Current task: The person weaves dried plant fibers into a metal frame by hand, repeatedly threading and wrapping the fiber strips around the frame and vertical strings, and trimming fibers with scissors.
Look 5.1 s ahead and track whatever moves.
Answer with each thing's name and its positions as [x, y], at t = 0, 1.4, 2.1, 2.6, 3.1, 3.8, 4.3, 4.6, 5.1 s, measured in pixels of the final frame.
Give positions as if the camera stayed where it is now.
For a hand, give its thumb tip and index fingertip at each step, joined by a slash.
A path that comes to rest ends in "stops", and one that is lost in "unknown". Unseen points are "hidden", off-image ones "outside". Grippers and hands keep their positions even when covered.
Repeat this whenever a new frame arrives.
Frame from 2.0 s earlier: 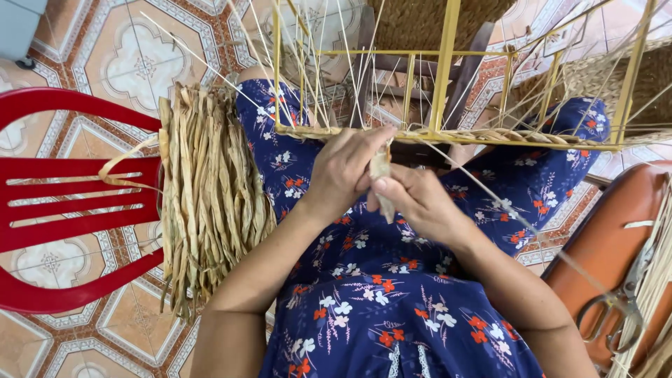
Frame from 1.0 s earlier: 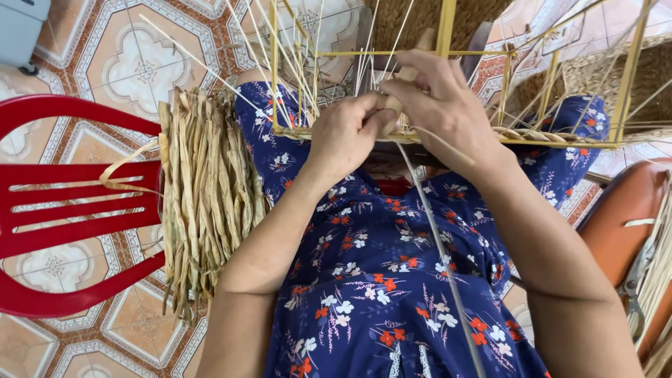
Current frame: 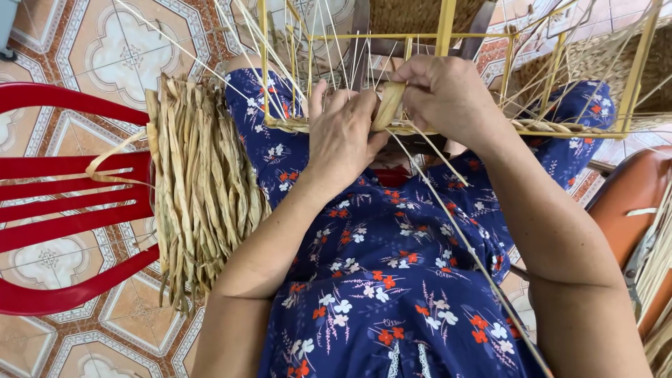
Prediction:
short dried fiber strip: [390, 105] [407, 159] [401, 115] [424, 85] [401, 114] [397, 119] [398, 116] [397, 121] [422, 149]
left hand: [384, 134]/[375, 101] [392, 124]/[390, 122] [399, 127]/[391, 114] [412, 111]/[400, 113] [403, 144]/[392, 114] [393, 137]/[385, 116] [399, 124]/[387, 127] [398, 118]/[383, 118] [404, 156]/[403, 127]
right hand: [409, 91]/[398, 80] [424, 197]/[424, 211] [423, 128]/[419, 113] [426, 132]/[427, 123] [413, 105]/[408, 92] [400, 113]/[404, 102] [421, 143]/[414, 144] [405, 140]/[392, 150] [441, 169]/[441, 181]

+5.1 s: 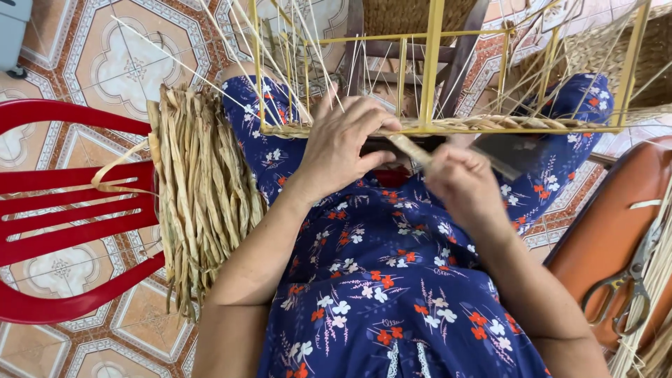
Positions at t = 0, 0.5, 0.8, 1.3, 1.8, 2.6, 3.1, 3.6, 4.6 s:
short dried fiber strip: [412, 150] [396, 94] [399, 104] [392, 122] [395, 120] [407, 129] [409, 147] [402, 122] [392, 145]
left hand: [394, 158]/[392, 129] [391, 117]/[384, 115] [401, 122]/[395, 126] [407, 144]/[395, 114] [399, 137]/[386, 105] [395, 121]/[398, 91] [400, 117]/[400, 119] [406, 121]/[398, 117] [398, 130]/[380, 125]
right hand: [432, 169]/[433, 180] [407, 137]/[411, 129] [417, 122]/[404, 105] [406, 114]/[405, 108] [409, 115]/[405, 110] [416, 145]/[411, 150] [418, 159]/[411, 173] [428, 133]/[433, 109] [547, 178]/[564, 159]

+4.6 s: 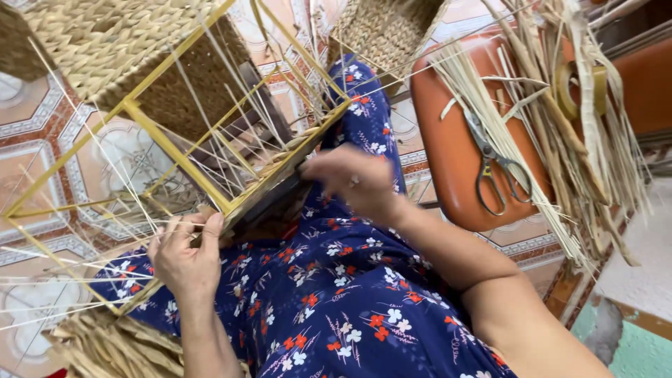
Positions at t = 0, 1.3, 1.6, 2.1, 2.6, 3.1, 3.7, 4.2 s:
yellow metal basket frame with strings: [194, 147] [169, 154] stops
short dried fiber strip: [229, 226] [219, 216] stops
long dried fiber strip: hidden hidden [282, 220] [272, 243] [264, 258] [248, 277] [245, 289] [244, 307]
dark-handled metal scissors: [490, 160] [490, 160] [490, 160] [490, 160] [487, 162] [495, 134] [515, 191] [246, 292]
left hand: [219, 215]/[206, 221] [257, 294]/[241, 270] [294, 265]/[275, 207] [229, 251]/[244, 228] [206, 248]/[205, 232] [186, 263]/[190, 259] [169, 271]/[172, 266] [200, 294]/[201, 279]

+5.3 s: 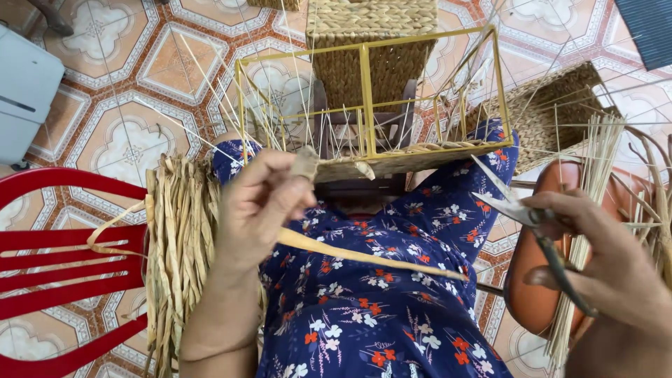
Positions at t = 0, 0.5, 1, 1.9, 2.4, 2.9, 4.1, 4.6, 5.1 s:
long dried fiber strip: [341, 253] [345, 240] [348, 241] [363, 244] [214, 212] [444, 248] [472, 218] [462, 196] [453, 185]
dark-handled metal scissors: [533, 220] [470, 208] [460, 213] [558, 247] [601, 264] stops
left hand: [308, 183]/[311, 181] [356, 211]/[353, 203] [357, 217]/[356, 207] [376, 218]/[380, 212] [129, 225]/[146, 221] [439, 260]/[431, 249] [361, 192]/[355, 178] [352, 161]/[353, 143] [352, 161]/[352, 152]
right hand: [524, 277]/[532, 200] [493, 268]/[477, 181] [489, 270]/[467, 194] [552, 286]/[551, 235] [588, 270]/[616, 259] [492, 249]/[493, 239] [407, 191]/[407, 185] [391, 167]/[394, 161] [379, 165]/[386, 160]

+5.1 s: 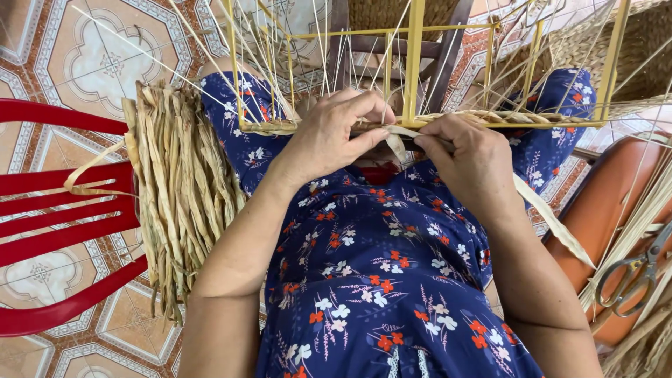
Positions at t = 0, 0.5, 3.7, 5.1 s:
yellow metal basket frame with strings: [413, 55] [418, 54] [429, 47] [430, 49]
long dried fiber strip: [517, 184] [507, 184] [418, 38] [412, 28]
left hand: [384, 132]/[386, 120] [388, 127]/[385, 122] [394, 126]/[384, 94] [389, 126]/[390, 108]
right hand: [419, 139]/[429, 133] [397, 142]/[401, 132] outside [399, 7]/[405, 17]

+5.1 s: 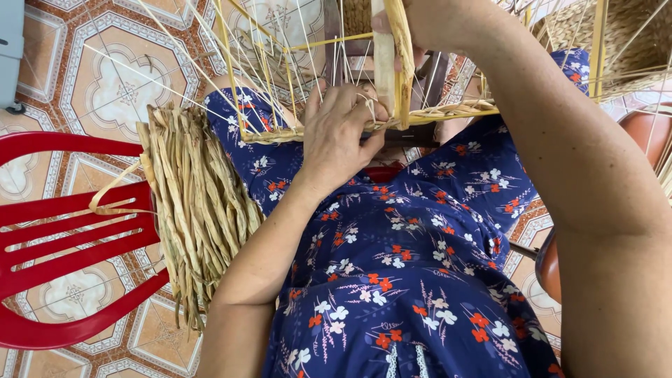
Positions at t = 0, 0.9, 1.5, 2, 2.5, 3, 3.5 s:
long dried fiber strip: [393, 37] [402, 29] [410, 24] [402, 20] [379, 52] [365, 88] [458, 237]
left hand: [380, 134]/[378, 116] [393, 142]/[376, 114] [389, 123]/[376, 114] [400, 129]/[381, 116] [391, 117]/[381, 115] stops
right hand: [378, 18]/[387, 26] [380, 76]/[398, 72] [388, 97]/[386, 100] [394, 109]/[378, 92] [447, 166]/[452, 155] [405, 160]/[410, 153] [439, 194]/[430, 169]

